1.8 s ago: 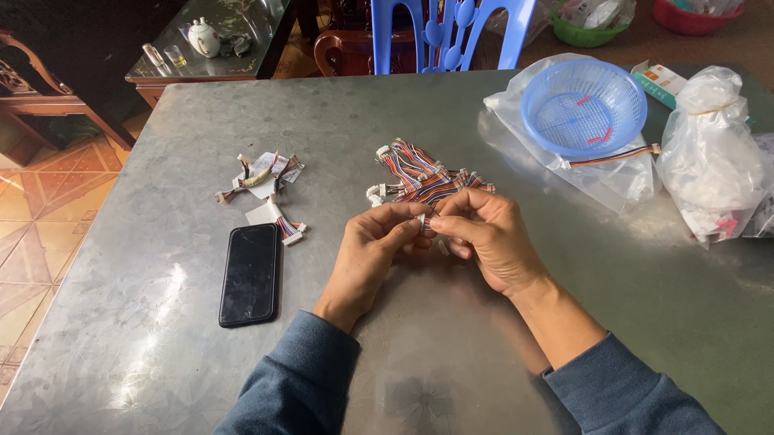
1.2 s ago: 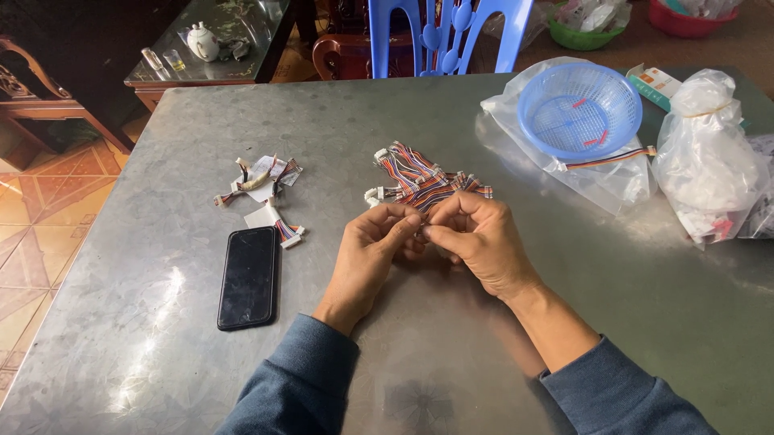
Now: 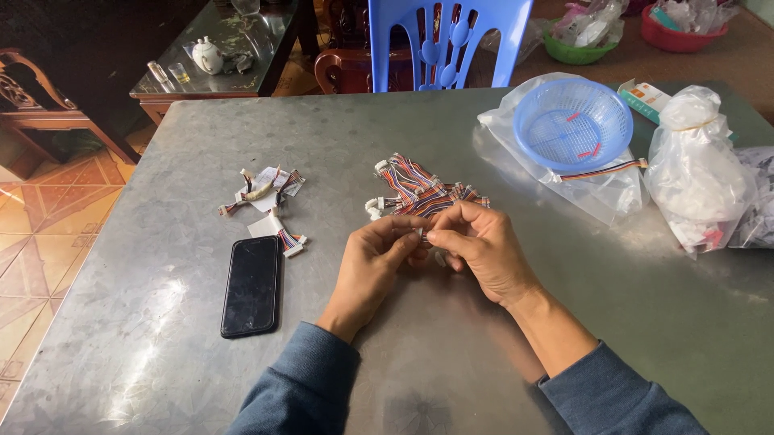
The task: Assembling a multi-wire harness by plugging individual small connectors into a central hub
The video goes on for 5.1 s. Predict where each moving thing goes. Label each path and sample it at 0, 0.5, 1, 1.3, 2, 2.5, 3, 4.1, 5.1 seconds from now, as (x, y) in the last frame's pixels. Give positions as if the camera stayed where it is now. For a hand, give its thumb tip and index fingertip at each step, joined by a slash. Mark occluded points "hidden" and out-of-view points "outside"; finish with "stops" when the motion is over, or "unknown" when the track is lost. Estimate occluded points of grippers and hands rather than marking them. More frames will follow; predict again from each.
multicolored wire harness: (427, 238) (483, 213) (541, 246) stops
multicolored wire harness: hidden hidden hidden hidden (425, 222) (439, 216) (447, 220) (430, 216) (475, 212)
left hand: (417, 238)/(427, 222) (384, 217)/(383, 242) (409, 230)/(406, 238) (412, 238)/(415, 236) (368, 230)/(386, 215) (429, 242)/(430, 243) (442, 254)/(442, 260) (430, 236)/(439, 247) (430, 273)/(444, 261)
right hand: (430, 239)/(437, 237) (475, 215)/(482, 212) (465, 231)/(447, 218) (457, 229)/(443, 228) (436, 237)/(429, 227) (432, 221)/(434, 227) (430, 226)/(435, 230) (435, 219)/(441, 222) (460, 205)/(460, 208)

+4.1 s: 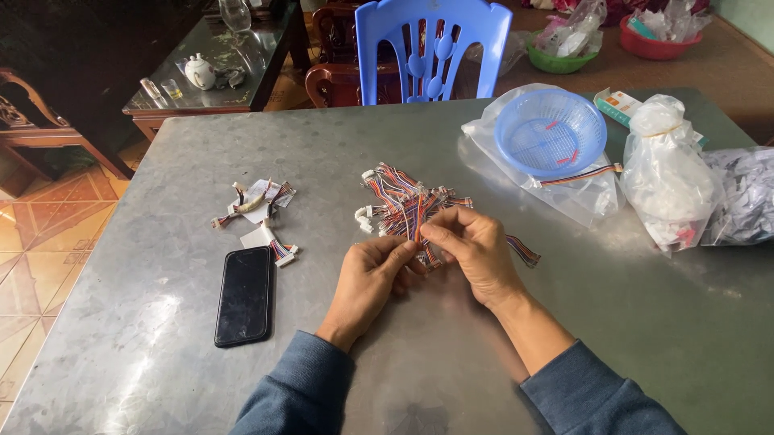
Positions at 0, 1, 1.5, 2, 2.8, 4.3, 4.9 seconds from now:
multicolored wire harness: (415, 222) (457, 217) (451, 213) (439, 222) (430, 230) (429, 229) (423, 234)
small white connector housing: hidden hidden (408, 251) (396, 231) (400, 235) (405, 236) (407, 236)
left hand: (414, 242)/(424, 251) (416, 277)/(430, 265) (409, 255)/(408, 247) (395, 233)/(399, 226) (399, 235)/(403, 223) (406, 245)/(411, 222) (408, 235)/(411, 230)
right hand: (419, 225)/(426, 227) (443, 211)/(443, 214) (432, 227)/(434, 224) (417, 235)/(423, 235) (416, 246)/(419, 244) (416, 243)/(421, 237) (413, 250)/(418, 245)

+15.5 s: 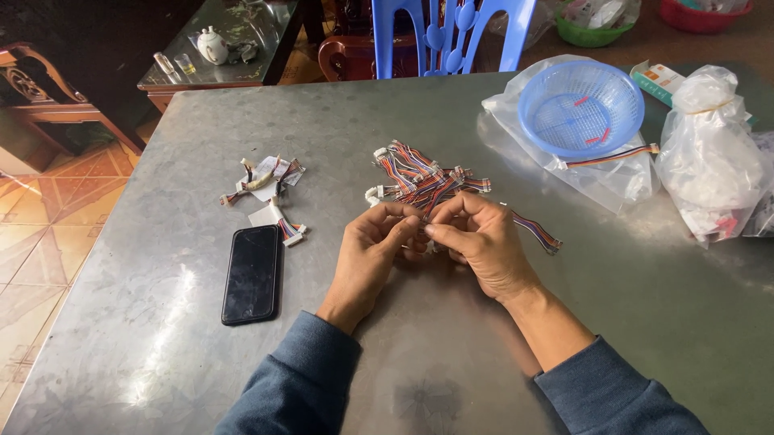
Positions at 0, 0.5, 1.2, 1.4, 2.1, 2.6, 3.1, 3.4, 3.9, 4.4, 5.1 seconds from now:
multicolored wire harness: (427, 222) (432, 225) (424, 225) (420, 226) (507, 211) (532, 233) stops
small white connector housing: (420, 224) (420, 224) (419, 222) (416, 222) (493, 206) hidden hidden hidden (496, 202) stops
left hand: (416, 219)/(422, 213) (416, 223)/(424, 212) (415, 225)/(423, 211) (412, 225)/(422, 209) (376, 231)/(385, 208) (375, 226)/(382, 208) (406, 230)/(412, 214) (429, 236)/(428, 227) (434, 234)/(440, 239) (429, 231)/(430, 233) (416, 260)/(422, 241)
right hand: (428, 231)/(436, 226) (432, 225)/(441, 223) (428, 227)/(437, 224) (429, 225)/(436, 223) (502, 211)/(511, 207) (450, 216)/(443, 219) (441, 206)/(450, 211) (431, 202)/(438, 210) (427, 219)/(432, 218) (427, 210)/(436, 228) (445, 203)/(445, 206)

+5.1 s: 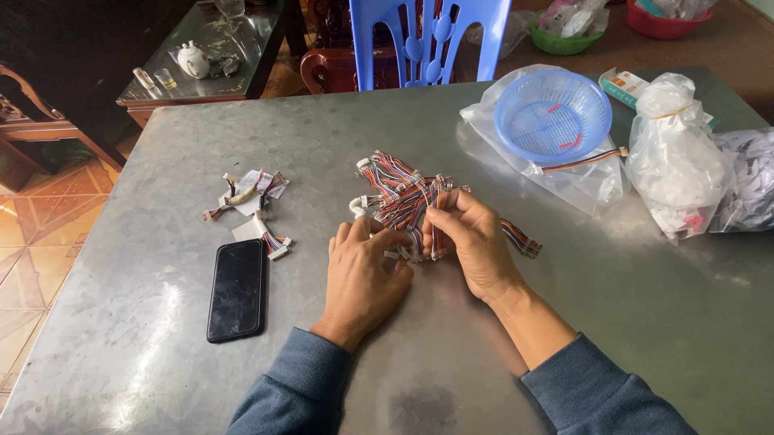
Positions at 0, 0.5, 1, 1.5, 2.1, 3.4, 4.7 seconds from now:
multicolored wire harness: (434, 216) (432, 209) (424, 216) (425, 217) (413, 224) (425, 216) (425, 218)
left hand: (401, 267)/(406, 248) (396, 239)/(394, 228) (402, 237)/(397, 224) (388, 226)/(390, 217) (391, 224)/(399, 210) (397, 228)/(400, 219) (400, 234)/(403, 213)
right hand: (426, 210)/(427, 213) (421, 221)/(424, 220) (402, 227)/(409, 227) (410, 229)/(418, 229) (405, 239)/(412, 239) (410, 229)/(416, 227) (412, 231)/(420, 228)

